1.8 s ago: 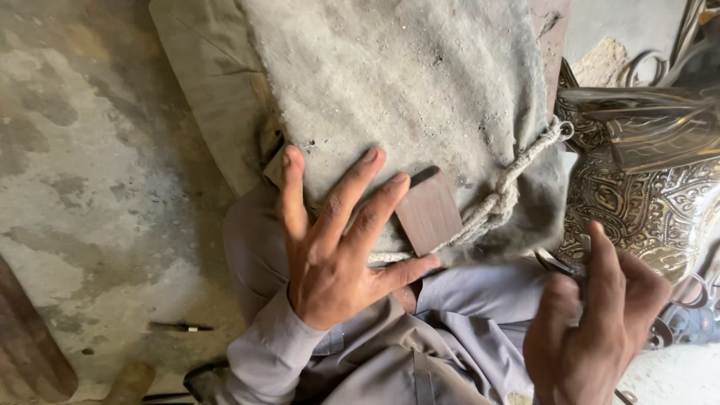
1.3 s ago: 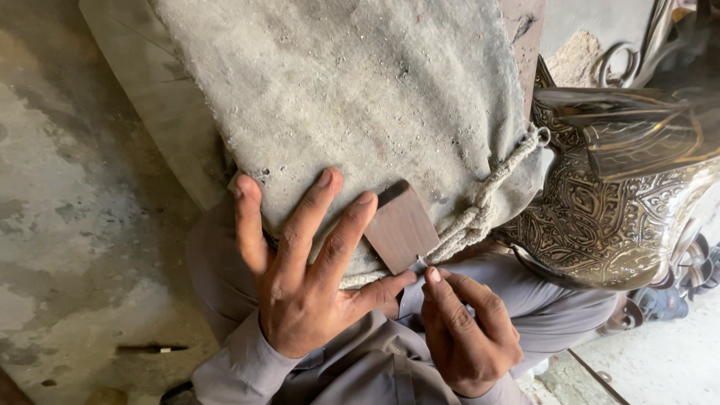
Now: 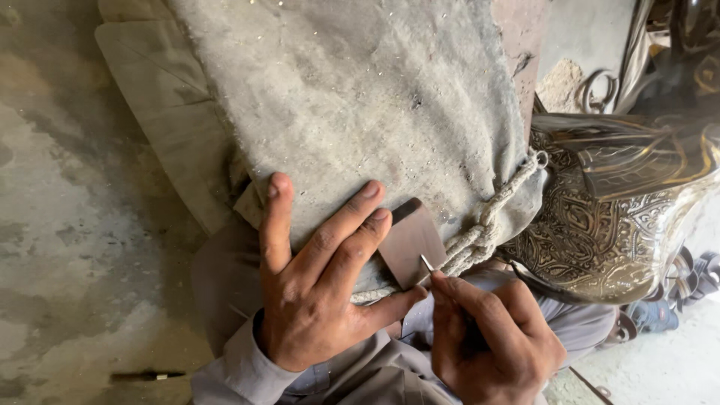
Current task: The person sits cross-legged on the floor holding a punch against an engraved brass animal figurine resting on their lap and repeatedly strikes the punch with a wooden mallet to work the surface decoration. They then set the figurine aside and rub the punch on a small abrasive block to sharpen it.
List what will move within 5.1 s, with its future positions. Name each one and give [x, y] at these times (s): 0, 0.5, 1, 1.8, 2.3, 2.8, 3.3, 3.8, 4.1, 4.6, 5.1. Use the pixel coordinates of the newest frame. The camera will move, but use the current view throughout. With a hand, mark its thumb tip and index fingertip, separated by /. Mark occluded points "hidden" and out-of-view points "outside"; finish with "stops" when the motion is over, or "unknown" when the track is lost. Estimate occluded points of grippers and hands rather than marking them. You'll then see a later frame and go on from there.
thin metal engraving punch: [431, 268] [434, 263] [439, 265] [445, 251] [438, 235] [446, 266] [436, 225] [444, 263] [438, 241] [451, 261] [429, 234]
left hand: [418, 281]/[377, 215] [426, 287]/[388, 212] [426, 288]/[392, 215] [428, 279]/[394, 204] [430, 274]/[394, 200] [428, 278]/[392, 201] [430, 278]/[391, 200] [426, 279]/[391, 205] [429, 276]/[392, 201] [436, 275]/[396, 201] [422, 280]/[383, 204]
right hand: [454, 289]/[452, 273] [450, 280]/[451, 267] [459, 277]/[455, 263] [460, 267]/[458, 258] [457, 265]/[455, 256] [462, 274]/[461, 260] [458, 264]/[456, 253] [459, 273]/[460, 263] [456, 265]/[450, 253] [469, 277]/[469, 267] [453, 273]/[451, 264]

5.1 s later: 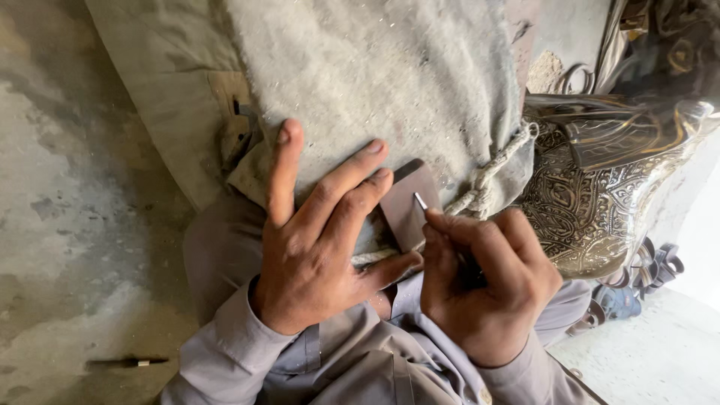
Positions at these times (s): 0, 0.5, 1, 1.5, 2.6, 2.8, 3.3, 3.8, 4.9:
thin metal engraving punch: [424, 207] [429, 236] [411, 195] [400, 202] [399, 218] [393, 190] [415, 222] [412, 193] [431, 239]
left hand: [418, 252]/[381, 175] [412, 250]/[373, 170] [405, 239]/[367, 156] [259, 48]/[268, 39] [253, 106]/[231, 51] [251, 108]/[233, 49] [254, 104]/[238, 47] [257, 101]/[240, 45] [254, 106]/[241, 53]
right hand: [448, 245]/[446, 235] [441, 253]/[442, 237] [422, 223]/[423, 212] [406, 211]/[406, 203] [401, 226]/[403, 215] [406, 223]/[407, 212] [420, 227]/[422, 217] [419, 214]/[420, 207] [430, 256]/[438, 232]

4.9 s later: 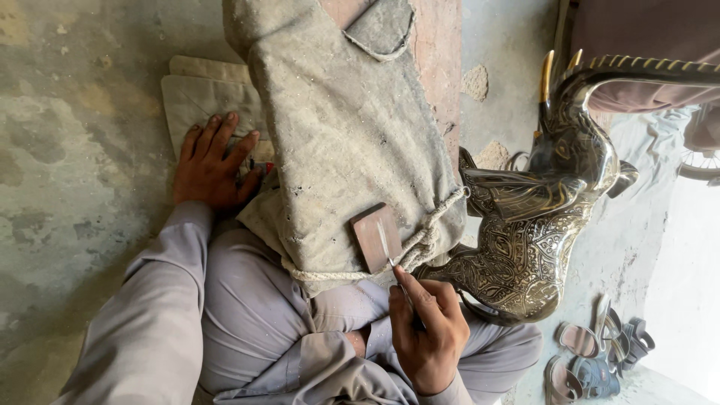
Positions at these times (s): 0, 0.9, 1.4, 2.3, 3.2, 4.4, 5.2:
thin metal engraving punch: [398, 277] [398, 261] [390, 235] [395, 253] [396, 254] [398, 248] [406, 278]
right hand: [398, 292]/[404, 269] [401, 267]/[397, 253] [399, 256]/[397, 246] [396, 260]/[395, 251] [400, 264]/[398, 250] [400, 258]/[398, 250] [405, 293]/[409, 268]

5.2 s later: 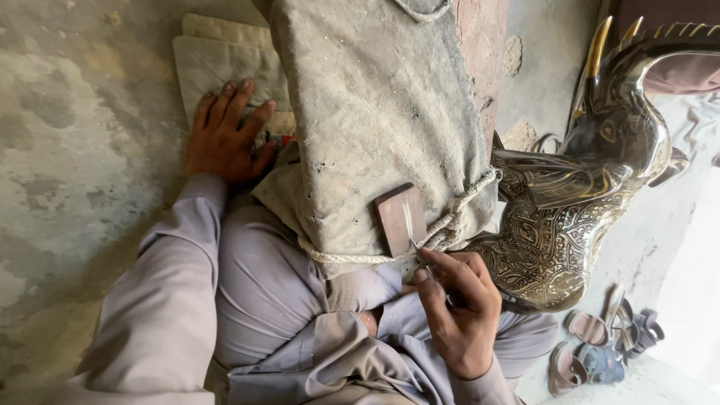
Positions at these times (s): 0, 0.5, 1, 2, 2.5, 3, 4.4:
thin metal engraving punch: [424, 262] [441, 278] [427, 269] [417, 240] [412, 213] [416, 236] [420, 240]
right hand: [423, 277]/[428, 252] [442, 282]/[449, 261] [427, 282]/[432, 258] [426, 247]/[424, 231] [423, 238]/[425, 228] [427, 244]/[426, 231] [432, 252]/[429, 241]

